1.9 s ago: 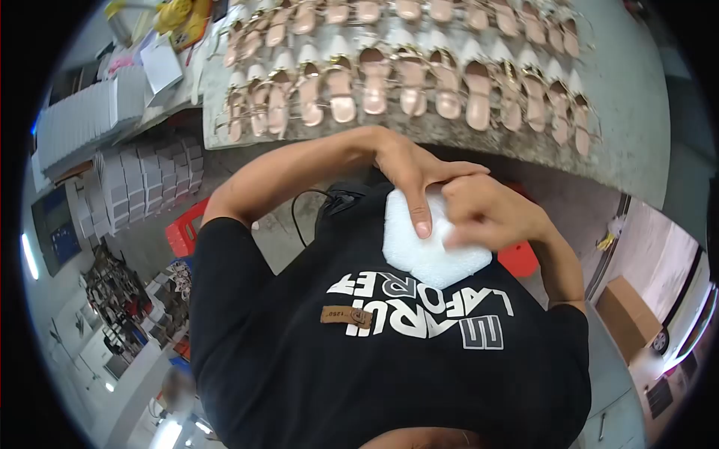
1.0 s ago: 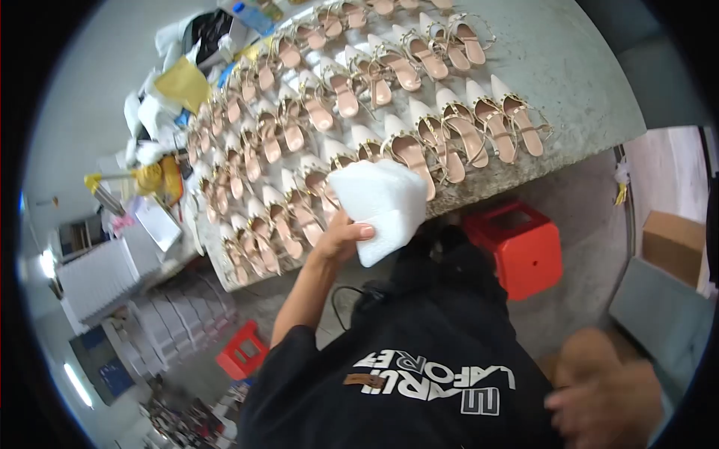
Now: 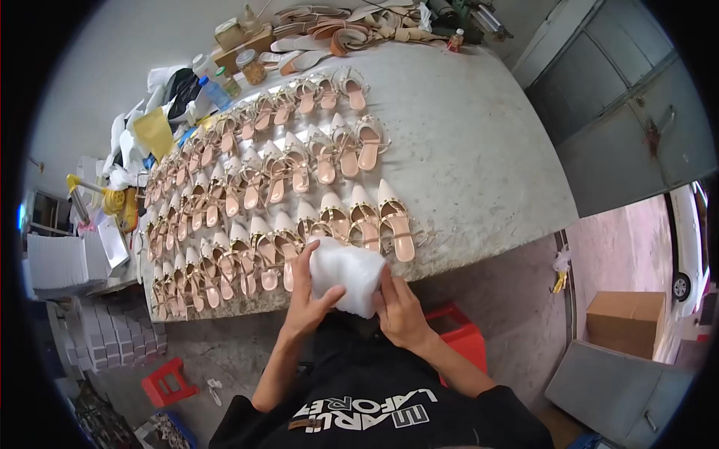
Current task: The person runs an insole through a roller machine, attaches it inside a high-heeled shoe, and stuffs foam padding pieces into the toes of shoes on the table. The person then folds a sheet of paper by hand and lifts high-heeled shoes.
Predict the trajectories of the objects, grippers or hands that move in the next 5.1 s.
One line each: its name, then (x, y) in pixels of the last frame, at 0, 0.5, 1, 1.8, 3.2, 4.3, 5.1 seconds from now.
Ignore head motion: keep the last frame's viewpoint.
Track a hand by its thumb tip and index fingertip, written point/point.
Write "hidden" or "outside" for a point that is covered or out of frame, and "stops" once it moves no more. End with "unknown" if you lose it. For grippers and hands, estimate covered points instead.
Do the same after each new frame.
stack of white foam sheets: (346, 277) (375, 268) (428, 266) (405, 273) (359, 254) (320, 253) (327, 281)
white foam padding piece: hidden (420, 238) (393, 209) stops
white foam padding piece: hidden hidden hidden hidden hidden (340, 221) (322, 219)
left hand: (353, 295)/(315, 240) (383, 288)/(344, 239) (434, 285)/(412, 240) (407, 290)/(370, 252) (345, 262)/(357, 230) (302, 261)/(320, 234) (321, 295)/(325, 251)
right hand: (369, 297)/(388, 259) (429, 241)/(418, 219) (405, 216)/(398, 211) (401, 214)/(400, 181) (365, 207)/(352, 195) (344, 223)/(336, 224) (339, 207)/(319, 193)

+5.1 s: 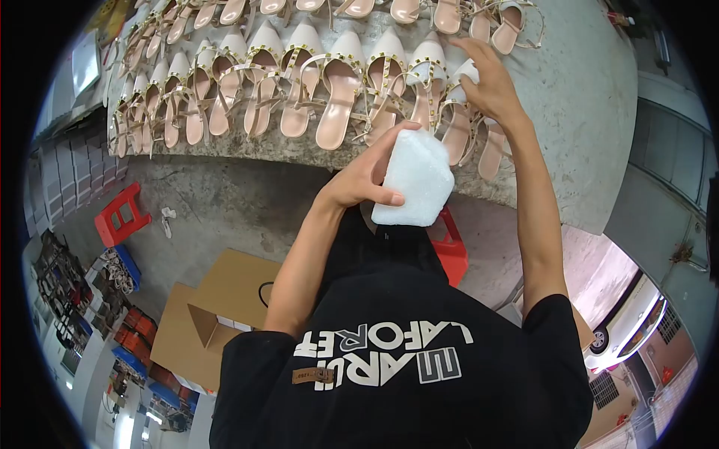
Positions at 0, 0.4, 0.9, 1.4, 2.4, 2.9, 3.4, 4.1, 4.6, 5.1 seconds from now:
stack of white foam sheets: (416, 177) (436, 179) (432, 176) (425, 176) (441, 215) (382, 173) (399, 162) (360, 116) (375, 133) (364, 168)
white foam padding piece: hidden hidden hidden hidden hidden hidden (452, 152) (394, 69) (379, 66) (373, 66)
left hand: (407, 200)/(422, 125) (429, 204)/(443, 132) (421, 203)/(438, 134) (414, 204)/(434, 135) (430, 238)/(451, 179) (392, 179)/(344, 122) (411, 182)/(375, 109) (326, 113)/(356, 79) (357, 136)/(383, 97) (361, 183)/(334, 120)
right hand: (458, 74)/(446, 41) (438, 79)/(438, 67) (426, 72)/(421, 68) (430, 61)/(416, 45) (462, 100)/(458, 68) (389, 215)/(429, 140) (472, 162)/(461, 122) (401, 71)/(389, 59) (389, 55)/(365, 35) (389, 70)/(372, 33)

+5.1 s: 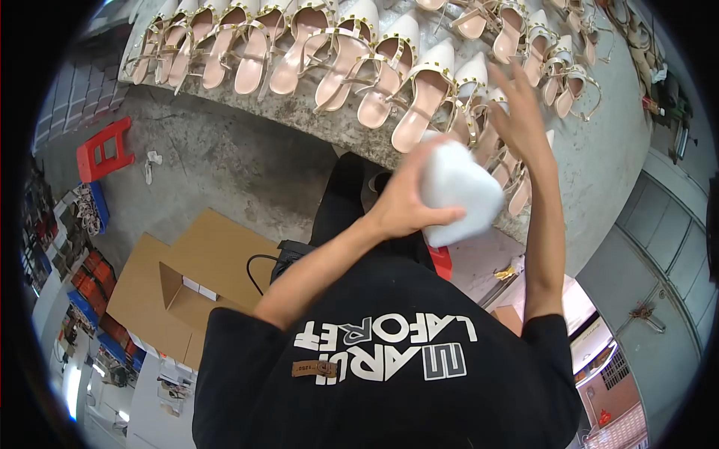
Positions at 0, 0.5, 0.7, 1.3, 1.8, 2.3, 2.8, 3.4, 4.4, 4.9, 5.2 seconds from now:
stack of white foam sheets: (460, 193) (449, 157) (450, 159) (406, 113) (417, 134) (341, 180) (367, 171) (379, 94) (286, 85) (362, 70) (322, 72)
white foam padding piece: hidden hidden (503, 168) (448, 96) (428, 76) (427, 78) (432, 75) stops
white foam padding piece: hidden hidden hidden hidden hidden hidden hidden (415, 50) (383, 35) (383, 35) hidden
white foam padding piece: hidden hidden hidden hidden hidden hidden hidden hidden hidden (419, 5) (351, 31)
left hand: (453, 205)/(442, 136) (468, 186)/(433, 109) (463, 173)/(443, 104) (382, 110)/(411, 73) (402, 143)/(437, 101) (326, 204)/(358, 131) (389, 188)/(315, 122) (361, 92)/(395, 57) (309, 99)/(267, 47) (346, 69)/(357, 39) (301, 74)/(342, 41)
right hand: (484, 104)/(487, 67) (461, 191)/(491, 145) (508, 182)/(510, 144) (453, 97)/(439, 88) (447, 65)/(433, 39) (443, 90)/(433, 73) (418, 195)/(440, 130) (436, 50)/(419, 39) (353, 73)/(377, 10) (440, 25)/(417, 2) (359, 33)/(357, 10)

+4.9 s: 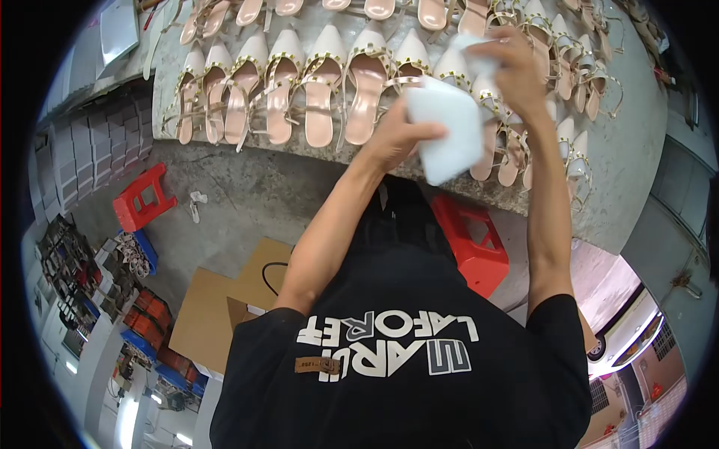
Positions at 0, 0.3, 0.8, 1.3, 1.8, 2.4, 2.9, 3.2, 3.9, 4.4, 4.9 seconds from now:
stack of white foam sheets: (446, 130) (410, 133) (415, 147) (417, 150) (431, 167) (445, 184) (361, 176) (376, 165) (368, 174) (285, 160) (324, 165)
white foam padding piece: (476, 54) (409, 74) (405, 69) (404, 68) (410, 73) (410, 73) (410, 73) hidden hidden hidden hidden
white foam padding piece: hidden hidden hidden hidden hidden hidden hidden (367, 92) (354, 53) (309, 58) hidden
left hand: (439, 137)/(429, 94) (398, 142)/(415, 96) (410, 161)/(416, 106) (413, 167)/(416, 113) unknown
right hand: (498, 75)/(477, 54) (418, 76)/(412, 55) (418, 70)/(399, 51) (422, 72)/(401, 45) (443, 84)/(440, 58) (451, 83)/(435, 65) (388, 186)/(393, 127) (396, 86)/(368, 66) (366, 54)/(351, 27) (322, 142)/(317, 82) (345, 44)/(313, 33)

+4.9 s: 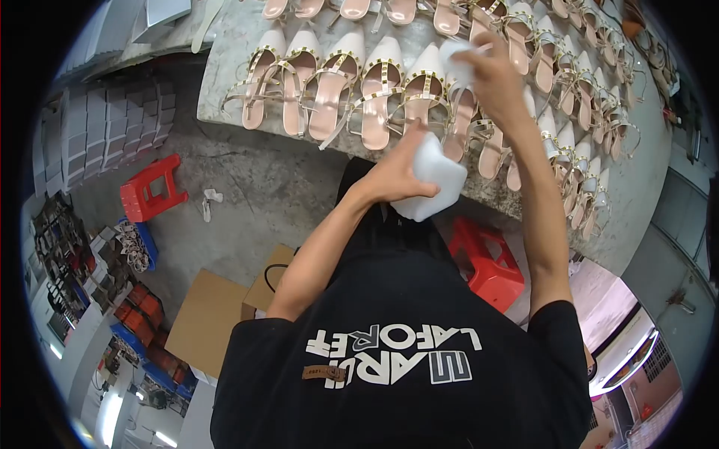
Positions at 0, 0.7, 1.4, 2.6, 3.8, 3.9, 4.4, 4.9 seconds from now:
stack of white foam sheets: (434, 180) (426, 178) (402, 150) (303, 126) (312, 142) (266, 148) (266, 110) (276, 122)
white foam padding piece: (458, 62) (418, 80) stops
white foam padding piece: hidden hidden (459, 94) (373, 70) stops
white foam padding piece: hidden hidden hidden hidden hidden hidden (308, 74) (293, 63)
left hand: (432, 186)/(422, 129) (417, 199)/(424, 152) (405, 148)/(385, 109) (312, 133)/(294, 105) (311, 143)/(305, 108) (278, 141)/(261, 112) (258, 102)/(273, 72) (277, 130)/(293, 95)
right hand: (482, 77)/(461, 57) (434, 76)/(416, 55) (462, 112)/(441, 78) (325, 138)/(335, 70) (342, 61)/(324, 33) (312, 99)/(295, 47) (321, 56)/(301, 55) (306, 48)/(288, 40)

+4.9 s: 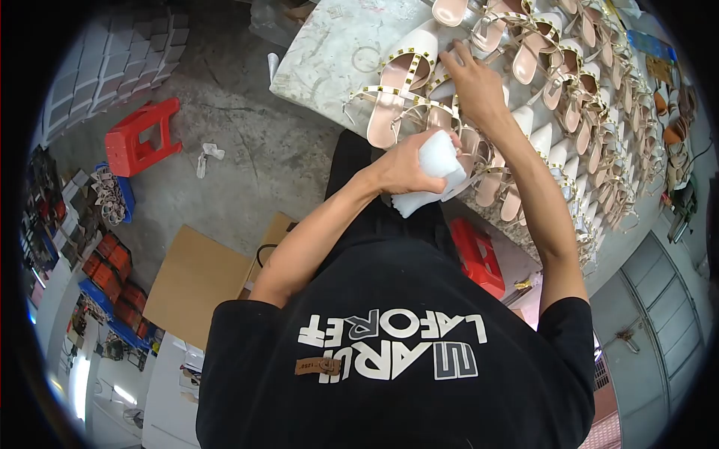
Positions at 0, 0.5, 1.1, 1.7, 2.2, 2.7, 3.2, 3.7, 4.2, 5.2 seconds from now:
stack of white foam sheets: (435, 172) (394, 186) (375, 130) (379, 133) (499, 189) (599, 160) (606, 147) (609, 140) (591, 103) (606, 101)
white foam padding piece: hidden hidden (421, 91) (412, 66) stops
white foam padding piece: hidden hidden hidden hidden hidden (663, 156) (600, 112) (634, 115) stops
white foam padding piece: hidden hidden hidden hidden hidden hidden hidden hidden (604, 107) (618, 66)
left hand: (442, 187)/(457, 147) (427, 193)/(393, 130) (365, 112)/(387, 81) (377, 124)/(401, 92) (524, 208)/(511, 128) (616, 152)/(603, 150) (616, 135)/(610, 125) (624, 164)/(614, 116) (609, 102)/(596, 86) (626, 112)/(603, 77)
right hand: (463, 80)/(443, 55) (427, 206)/(436, 136) (428, 86)/(414, 72) (416, 55)/(407, 29) (490, 235)/(529, 173) (659, 172)/(668, 162) (606, 121)/(608, 110) (630, 143)/(639, 122) (606, 112)/(604, 103) (622, 114)/(631, 91)

